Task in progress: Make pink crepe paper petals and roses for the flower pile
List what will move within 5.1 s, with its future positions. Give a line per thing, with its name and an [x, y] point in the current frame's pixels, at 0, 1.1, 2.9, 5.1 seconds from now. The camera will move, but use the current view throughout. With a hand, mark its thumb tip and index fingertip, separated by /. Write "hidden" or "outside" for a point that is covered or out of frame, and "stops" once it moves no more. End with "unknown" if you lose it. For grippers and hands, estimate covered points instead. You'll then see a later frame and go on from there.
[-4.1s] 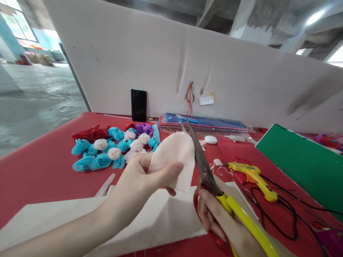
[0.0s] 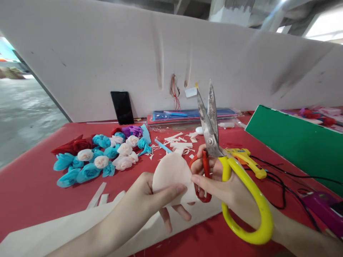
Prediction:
scissors with yellow and red handles: [220, 157] [200, 182] [212, 174] [225, 161]
pale pink crepe paper petal stack: [174, 178] [130, 152] [137, 155] [177, 196]
left hand: [193, 187]/[197, 199] [150, 150]/[152, 162] [158, 156]/[157, 179] [179, 181]/[179, 197]
right hand: [189, 175]/[192, 168] [181, 185]/[181, 190] [180, 183]/[182, 173] [192, 181]/[198, 170]

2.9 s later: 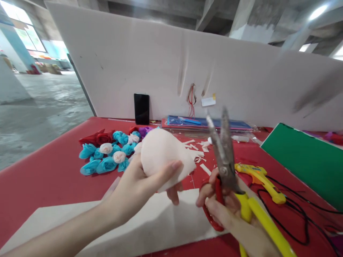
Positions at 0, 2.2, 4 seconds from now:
scissors with yellow and red handles: [234, 188] [247, 177] hidden
pale pink crepe paper petal stack: [164, 157] [195, 205] [173, 172]
left hand: [184, 161]/[181, 184] [198, 190]/[195, 206] [186, 165]/[180, 182]
right hand: [200, 192]/[200, 182] [211, 192]/[217, 182] unknown

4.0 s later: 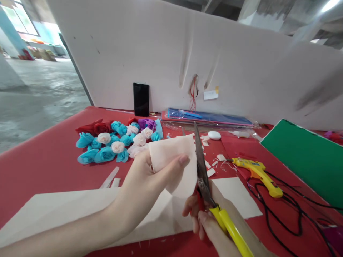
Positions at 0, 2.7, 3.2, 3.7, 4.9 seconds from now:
pale pink crepe paper petal stack: [175, 163] [174, 163] [176, 169] [178, 171] [170, 157]
left hand: [189, 156]/[182, 173] [188, 153]/[189, 163] [190, 158]/[192, 168] [191, 161]/[193, 167] [184, 150]/[182, 159]

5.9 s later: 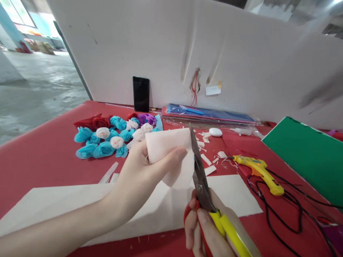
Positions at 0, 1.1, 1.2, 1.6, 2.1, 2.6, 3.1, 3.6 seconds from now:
scissors with yellow and red handles: [208, 205] [247, 174] [257, 172] [294, 173] [276, 166] [242, 166] [238, 178] [217, 198]
pale pink crepe paper petal stack: [171, 156] [197, 205] [198, 203] [207, 186] [208, 181] [207, 182] [201, 219] [196, 229]
left hand: [185, 147]/[185, 153] [155, 195]/[196, 207] [167, 190]/[209, 211] [189, 173]/[198, 177] [207, 177]/[209, 219] [188, 195]/[203, 183] [193, 216]/[196, 196] [203, 247]/[172, 233]
right hand: [184, 203]/[183, 209] [209, 202]/[212, 194] [213, 191]/[218, 188] [226, 176]/[233, 169] [224, 168]/[229, 154] [204, 173]/[210, 175] [210, 212]/[209, 181] [205, 235]/[200, 203]

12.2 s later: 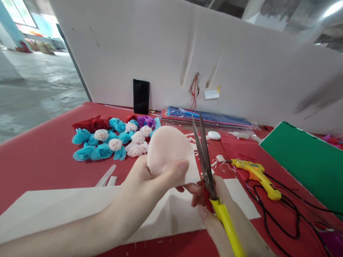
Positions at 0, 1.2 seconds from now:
scissors with yellow and red handles: [213, 196] [235, 185]
pale pink crepe paper petal stack: [170, 154] [184, 179]
left hand: [189, 163]/[195, 176] [201, 180]/[205, 188]
right hand: [193, 202]/[192, 175] [193, 190]/[193, 178]

